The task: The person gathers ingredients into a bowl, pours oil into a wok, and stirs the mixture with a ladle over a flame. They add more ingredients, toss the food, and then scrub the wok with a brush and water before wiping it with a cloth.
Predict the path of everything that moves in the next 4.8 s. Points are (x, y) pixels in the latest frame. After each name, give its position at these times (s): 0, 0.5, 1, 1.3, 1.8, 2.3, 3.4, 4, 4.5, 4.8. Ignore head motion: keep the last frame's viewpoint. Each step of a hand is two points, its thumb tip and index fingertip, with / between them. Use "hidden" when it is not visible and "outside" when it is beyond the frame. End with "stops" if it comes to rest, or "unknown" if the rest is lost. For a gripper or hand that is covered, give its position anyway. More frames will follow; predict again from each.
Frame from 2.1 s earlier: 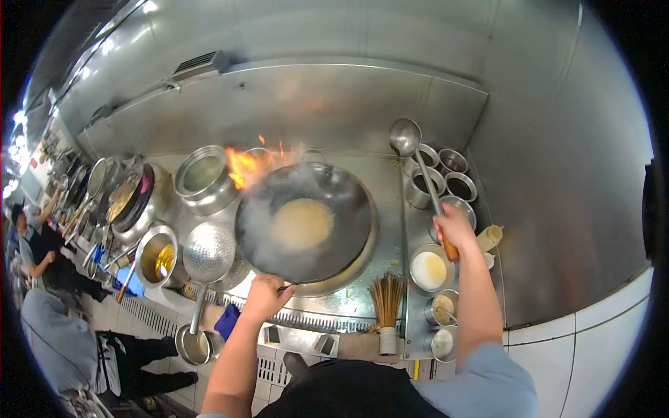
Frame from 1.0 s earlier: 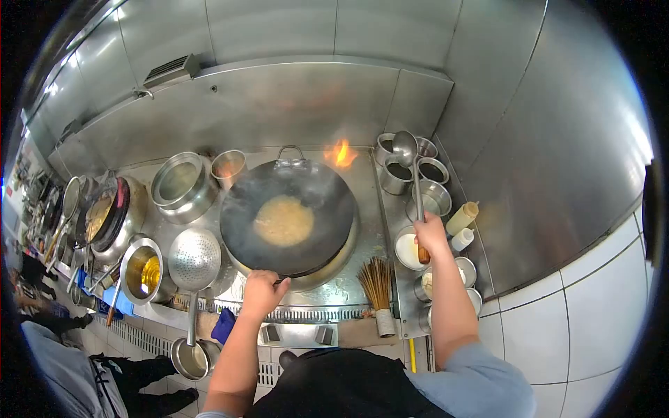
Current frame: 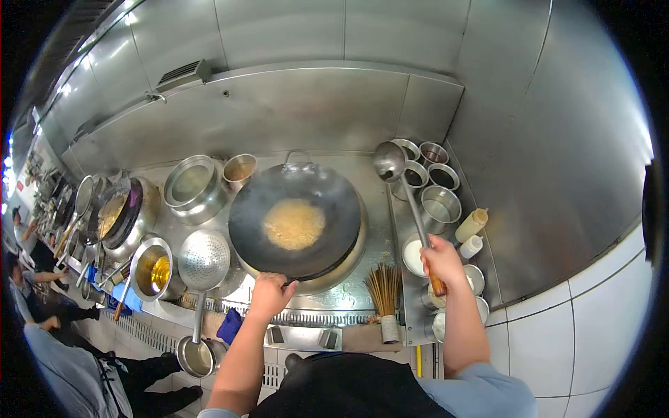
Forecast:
steel ladle with wooden handle: (407, 196) (452, 186) (459, 192) (463, 190) (458, 188) (374, 200) (309, 247) (314, 261) (325, 262) (327, 249)
left hand: (295, 284)/(281, 291) (295, 285)/(282, 290) (297, 284)/(282, 290) (297, 283)/(281, 290) (296, 284)/(281, 290) (296, 284)/(284, 288) (291, 286)/(280, 286) (292, 283)/(282, 284) (292, 285)/(284, 283) (323, 305)/(322, 295)
right hand: (421, 250)/(418, 241) (451, 220)/(452, 221) (454, 220)/(455, 221) (460, 217)/(461, 218) (458, 217)/(459, 216) (398, 256)/(396, 241) (327, 300)/(329, 281) (329, 321)/(338, 300) (347, 340)/(354, 318) (325, 341)/(336, 326)

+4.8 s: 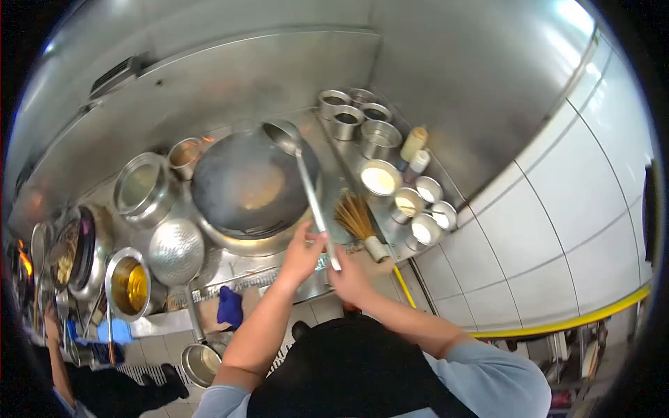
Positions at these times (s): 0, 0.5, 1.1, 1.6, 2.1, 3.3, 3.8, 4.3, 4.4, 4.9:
steel ladle with wooden handle: (303, 178) (277, 169) (356, 205) (368, 212) (390, 214) (384, 222) (386, 217) (392, 225) (392, 219) (335, 140)
small metal seasoning spoon: (418, 210) (421, 208) (439, 195) (439, 197) (423, 202) (429, 203) (427, 230) (427, 207) stops
left hand: (317, 231)/(310, 225) (269, 244)/(259, 236) (334, 245)/(322, 232) (347, 244)/(339, 234) (365, 232)/(358, 221) (359, 242)/(353, 232) (362, 235)/(357, 227) (362, 243)/(356, 236) (364, 241)/(356, 234) (357, 185)/(341, 177)
right hand: (331, 266)/(334, 249) (438, 205)/(434, 206) (450, 196)/(445, 198) (457, 200)/(452, 199) (441, 198)/(435, 200) (454, 198)/(447, 200) (446, 221)/(440, 225) (449, 201)/(443, 203) (440, 199)/(437, 199) (356, 226)/(353, 199)

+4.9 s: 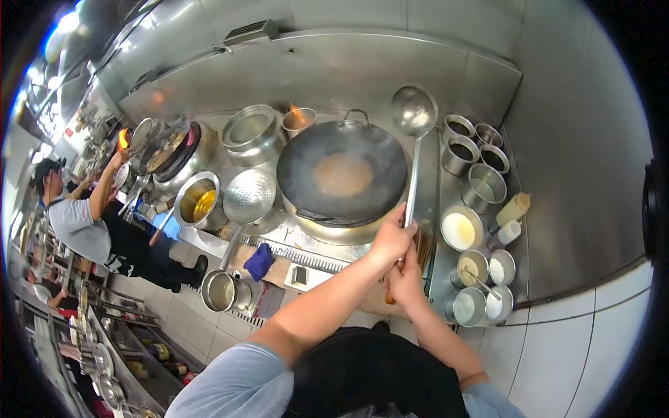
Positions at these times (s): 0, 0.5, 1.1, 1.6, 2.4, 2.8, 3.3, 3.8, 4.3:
steel ladle with wooden handle: (415, 167) (354, 189) (332, 199) (364, 191) (409, 188) (399, 192) (350, 196) (359, 190) (373, 179)
yellowish squeeze bottle: (511, 212) (511, 212) (511, 212) (511, 212) (520, 191) (365, 106) (266, 164) (265, 162) (310, 141)
left hand: (414, 223)/(407, 207) (314, 291)/(318, 292) (286, 261)/(293, 261) (439, 217)/(440, 212) (519, 194)/(519, 171) (383, 105)/(367, 85) (286, 164)/(287, 154) (282, 164)/(282, 151) (329, 147)/(304, 133)
right hand: (390, 261)/(405, 235) (375, 246)/(381, 228) (355, 235)/(350, 230) (387, 253)/(386, 244) (443, 270)/(440, 250) (422, 260)/(421, 239) (370, 262)/(365, 250) (376, 253)/(371, 248) (396, 229)/(394, 214)

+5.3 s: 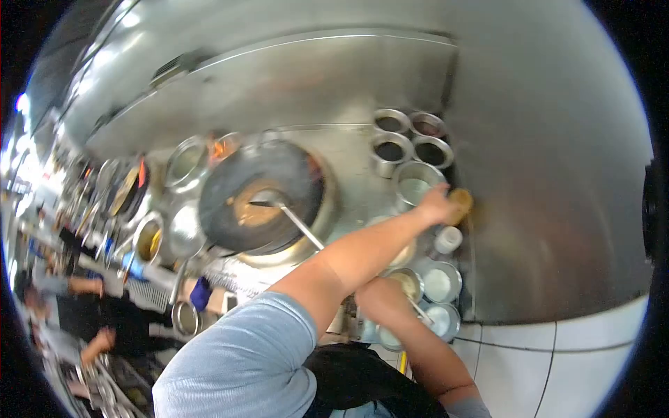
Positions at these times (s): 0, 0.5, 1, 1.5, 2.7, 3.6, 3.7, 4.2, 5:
steel ladle with wooden handle: (295, 222) (259, 193) (252, 242) (253, 213) (243, 223) (153, 186) (151, 184) (200, 133) (390, 284)
left hand: (458, 212)/(447, 188) (230, 271)/(230, 264) (188, 284)/(189, 277) (189, 301)/(190, 295) (200, 330)/(202, 328) (180, 339)/(182, 339) (180, 336)/(182, 336) (201, 335)/(203, 333) (372, 261)/(373, 268)
right hand: (360, 290)/(363, 287) (294, 241)/(293, 219) (293, 315)/(290, 288) (269, 268)/(278, 248) (273, 297)/(279, 274) (158, 187)/(159, 191) (158, 188)/(160, 191) (225, 176)/(230, 170) (380, 360)/(396, 345)

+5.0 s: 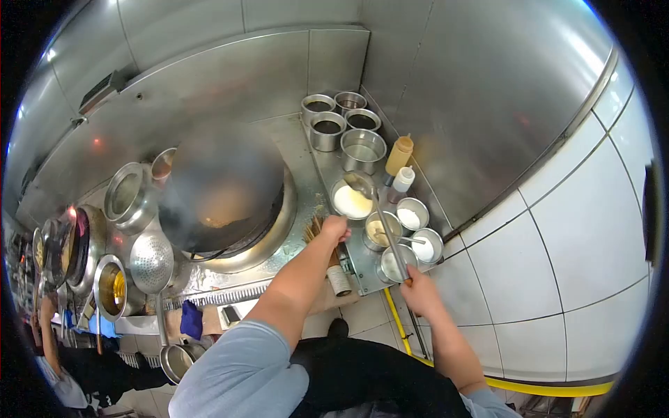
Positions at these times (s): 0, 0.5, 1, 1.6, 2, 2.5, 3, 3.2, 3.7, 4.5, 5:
steel ladle with wooden handle: (379, 218) (385, 216) (380, 215) (383, 218) (388, 214) (389, 221) (381, 213) (348, 203) (241, 206) (223, 218) (229, 228)
left hand: (347, 217)/(349, 224) (348, 214)/(352, 223) (348, 214)/(351, 222) (347, 214)/(351, 222) (348, 213)/(350, 222) (350, 231)/(343, 239) (283, 325)/(290, 328) (272, 310)/(278, 303) (268, 322)/(275, 318) (253, 405)/(256, 403) outside
right hand: (403, 285)/(408, 269) (409, 286)/(405, 275) (411, 287)/(413, 270) (408, 290)/(412, 270) (411, 283)/(407, 273) (411, 280)/(407, 275) (425, 272)/(412, 264) (411, 268)/(394, 258) (272, 254)/(271, 251) (272, 252)/(271, 250) (272, 239)/(277, 240)

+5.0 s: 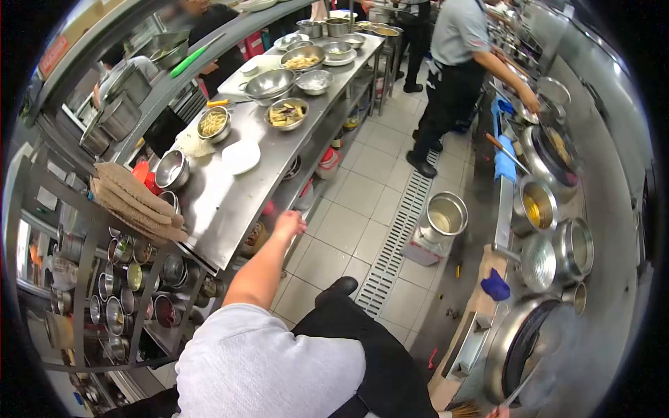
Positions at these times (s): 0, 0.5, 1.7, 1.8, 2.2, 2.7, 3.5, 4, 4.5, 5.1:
steel ladle with wooden handle: (533, 368) (533, 365) (533, 395) (522, 404) (515, 397) (520, 391) (523, 386) (517, 406) (541, 378) (542, 377)
shallow steel ingredient bowl: (286, 114) (284, 118) (565, 304) (570, 327) (595, 326) (475, 191) hidden hidden hidden hidden
eggplant strips: (286, 113) (284, 118) (557, 296) (562, 318) (539, 349) stops
left hand: (299, 212)/(299, 214) (277, 124)/(278, 126) (562, 286)/(558, 285) (571, 309)/(569, 302) (589, 319)/(592, 316) (450, 191)/(452, 192) (417, 295)/(414, 293) (423, 354)/(427, 359) (456, 325)/(452, 322) (491, 295)/(500, 287)
right hand: (506, 393)/(504, 397) (506, 396)/(503, 397) outside outside outside (485, 378)/(486, 377) (477, 391)/(473, 397) outside (506, 397)/(506, 396) (493, 404)/(502, 407)

